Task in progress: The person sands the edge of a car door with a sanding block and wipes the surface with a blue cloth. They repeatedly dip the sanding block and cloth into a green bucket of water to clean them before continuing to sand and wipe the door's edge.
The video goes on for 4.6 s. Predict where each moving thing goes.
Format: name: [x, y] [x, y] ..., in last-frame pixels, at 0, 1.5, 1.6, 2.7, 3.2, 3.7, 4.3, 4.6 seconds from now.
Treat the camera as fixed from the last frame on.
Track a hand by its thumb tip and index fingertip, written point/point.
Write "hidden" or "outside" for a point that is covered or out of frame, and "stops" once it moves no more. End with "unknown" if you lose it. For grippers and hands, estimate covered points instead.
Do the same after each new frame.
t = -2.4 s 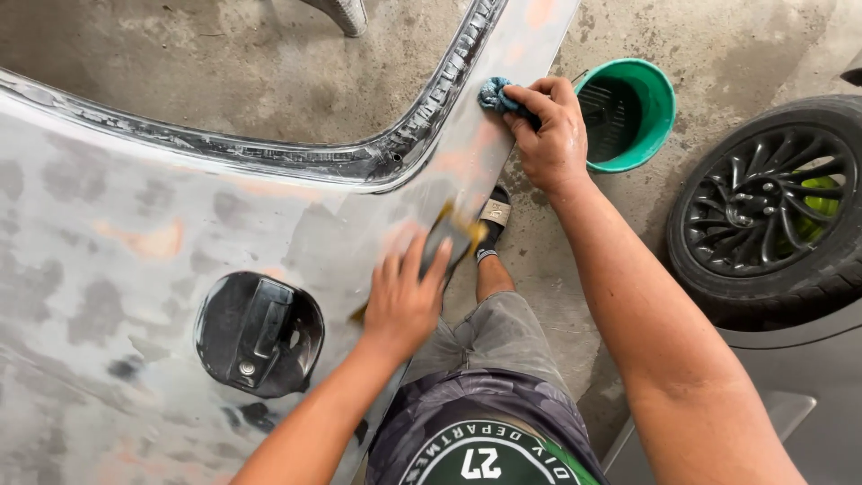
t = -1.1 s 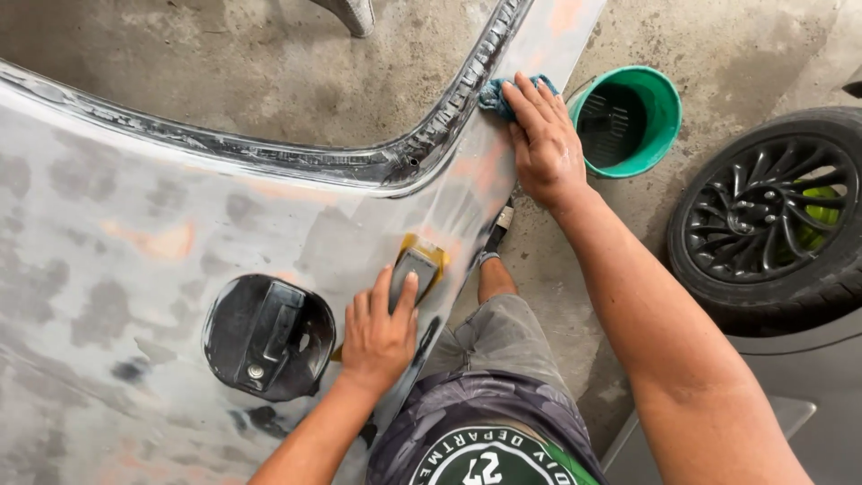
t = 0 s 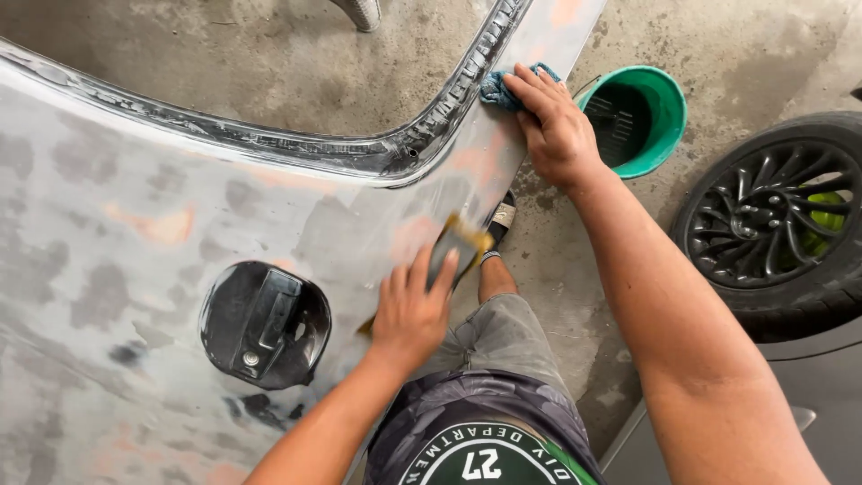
sanding block wrapped in sandpaper: [426, 276] [447, 185] [453, 164] [432, 180] [376, 252] [411, 276] [426, 264] [451, 164]
blue cloth: [513, 88] [509, 85] [516, 88] [518, 85] [526, 87] [514, 91] [524, 53] [534, 5]
left hand: [443, 294]/[451, 253] [458, 191]/[474, 148] [460, 180]/[479, 136] [446, 193]/[464, 153] [404, 260]/[409, 220] [431, 284]/[440, 248] [436, 279]/[448, 241] [468, 177]/[482, 132]
right hand: [521, 114]/[505, 78] [520, 116]/[507, 83] [521, 113]/[508, 78] [526, 117]/[514, 82] [530, 115]/[521, 79] [521, 117]/[510, 82] [529, 79]/[524, 37] [546, 36]/outside

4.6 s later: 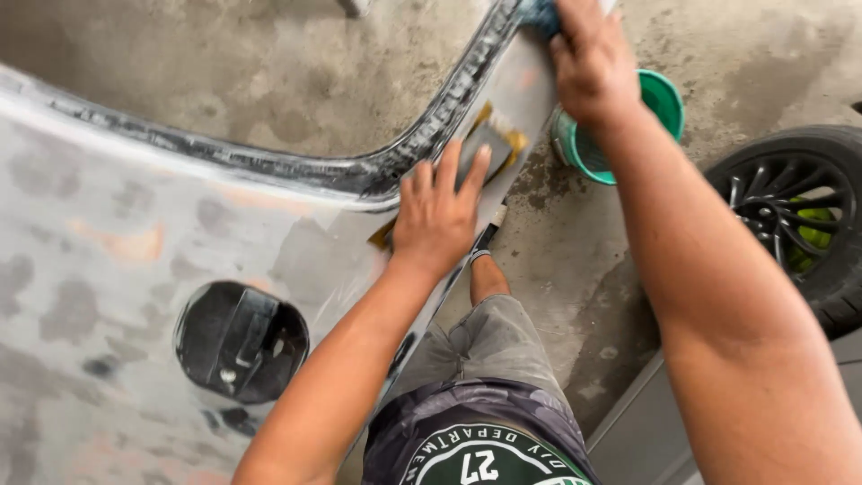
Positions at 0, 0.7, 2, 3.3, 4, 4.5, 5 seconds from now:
sanding block wrapped in sandpaper: [451, 179] [309, 347] [270, 391] [402, 302] [470, 179] [532, 13] [519, 125]
blue cloth: [544, 13] [457, 211] [335, 340] [504, 113] outside [619, 66] [578, 118]
left hand: [468, 193]/[485, 148] [339, 360]/[306, 323] [292, 399]/[254, 367] [423, 314]/[417, 274] [487, 199]/[494, 147] [559, 25]/outside [535, 139]/[550, 91]
right hand: [556, 46]/outside [419, 251]/[427, 197] [321, 370]/[319, 328] [498, 142]/[497, 101] [574, 10]/outside [635, 55]/[636, 33] [593, 103]/[594, 83]

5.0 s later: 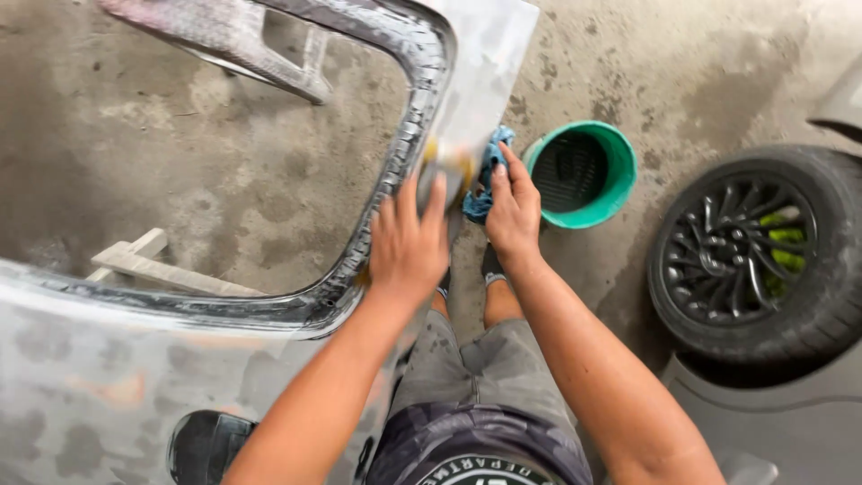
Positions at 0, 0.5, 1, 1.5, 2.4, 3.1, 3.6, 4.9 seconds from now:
sanding block wrapped in sandpaper: [418, 213] [394, 276] [426, 141] [433, 127] [415, 175] [424, 129] [428, 176] [391, 259]
blue cloth: [489, 175] [489, 166] [497, 165] [496, 171] [493, 178] [512, 181] [510, 182] [498, 185]
left hand: [439, 219]/[439, 178] [412, 288]/[410, 245] [448, 151]/[449, 99] [456, 124]/[460, 73] [437, 184]/[441, 134] [440, 139]/[462, 93] [444, 186]/[465, 147] [412, 271]/[422, 234]
right hand: [499, 161]/[499, 136] [503, 147]/[496, 127] [509, 155]/[502, 135] [510, 156]/[504, 134] [507, 165]/[502, 143] [529, 175]/[525, 153] [524, 176]/[520, 155] [509, 181]/[505, 159]

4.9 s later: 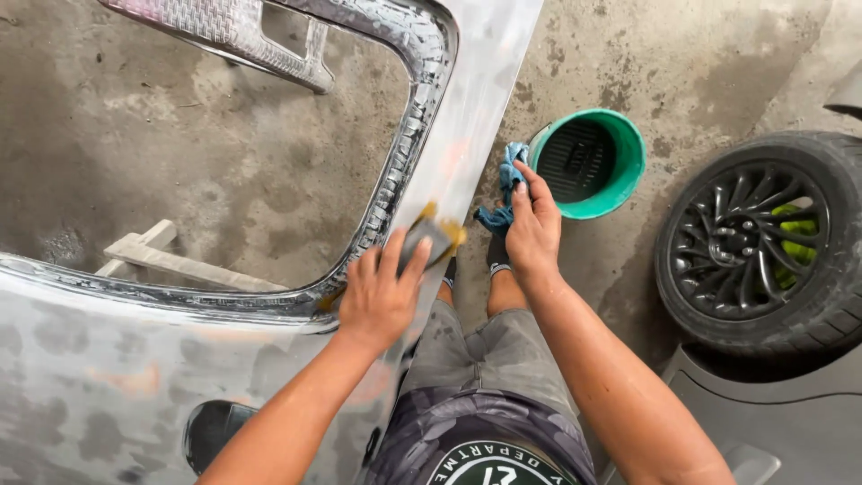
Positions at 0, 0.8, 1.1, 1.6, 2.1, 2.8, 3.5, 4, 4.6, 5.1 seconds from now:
sanding block wrapped in sandpaper: [396, 265] [413, 210] [433, 103] [429, 154] [401, 279] [377, 340] [259, 417] [301, 433] [254, 436] [436, 358]
blue cloth: [506, 189] [513, 190] [515, 193] [511, 193] [512, 190] [461, 51] [353, 384] [377, 275] [379, 389] [542, 259]
left hand: [417, 277]/[427, 240] [434, 217]/[442, 174] [457, 113]/[468, 65] [456, 161]/[464, 114] [425, 285]/[434, 248] [391, 349]/[397, 318] [290, 422]/[246, 408] [326, 435]/[284, 419] [276, 441]/[231, 425] [438, 348]/[433, 304]
right hand: [518, 184]/[513, 162] [529, 187]/[520, 168] [530, 194]/[522, 174] [525, 191]/[518, 171] [527, 189]/[520, 169] [470, 77]/[471, 40] [334, 423]/[318, 384] [392, 293]/[367, 268] [347, 439]/[326, 425] [568, 264]/[566, 248]

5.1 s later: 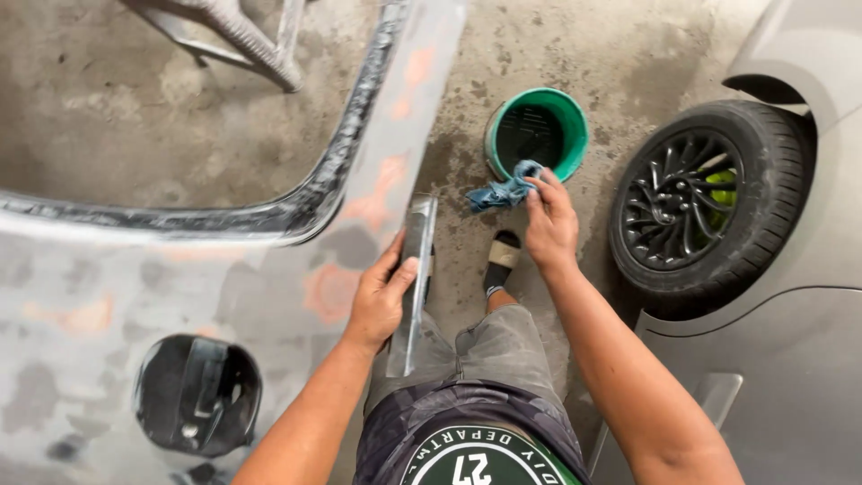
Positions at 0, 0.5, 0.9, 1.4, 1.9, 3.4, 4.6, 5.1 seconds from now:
sanding block wrapped in sandpaper: [414, 280] [497, 219] [499, 183] [480, 188] [498, 184] [501, 178] [519, 186] [567, 183]
blue cloth: [508, 189] [571, 156] [530, 134] [506, 156] [536, 173] [528, 161] [539, 157] [614, 129]
left hand: [415, 262]/[410, 230] [500, 195]/[492, 185] [500, 165]/[494, 162] [484, 173]/[477, 167] [495, 169]/[495, 167] [497, 158]/[500, 155] [518, 167]/[520, 157] [581, 147]/[586, 136]
right hand: [531, 190]/[528, 176] [576, 163]/[571, 150] [550, 152]/[544, 142] [501, 183]/[504, 175] [557, 179]/[558, 169] [527, 184]/[546, 156] [535, 150]/[548, 139] [623, 111]/[614, 118]

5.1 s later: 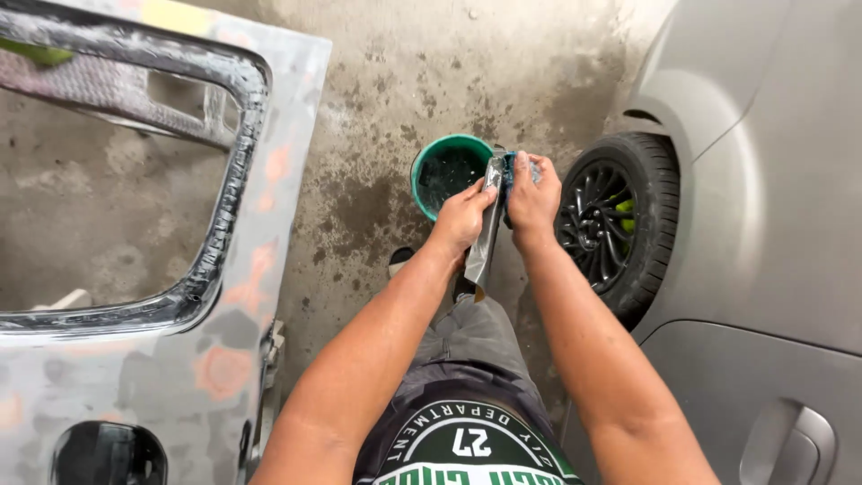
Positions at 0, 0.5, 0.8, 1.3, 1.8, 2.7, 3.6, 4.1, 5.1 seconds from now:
sanding block wrapped in sandpaper: [485, 222] [496, 188] [473, 194] [260, 286] [170, 409] [165, 438] [249, 286] [263, 347] [257, 392]
blue cloth: [517, 170] [541, 144] [505, 147] [350, 204] [230, 403] [246, 448] [264, 151] [287, 194] [283, 195]
left hand: [492, 187]/[499, 174] [500, 151]/[497, 135] [474, 160]/[470, 141] [269, 272]/[238, 247] [183, 406]/[154, 378] [185, 439]/[152, 417] [271, 282]/[256, 253] [282, 348]/[272, 319] [278, 391]/[268, 361]
right hand: [521, 154]/[517, 158] [556, 103]/[550, 114] [505, 118]/[503, 110] [334, 194]/[331, 165] [264, 440]/[228, 426] [277, 468]/[250, 456] [282, 172]/[270, 139] [303, 223]/[291, 193] [301, 233]/[282, 206]

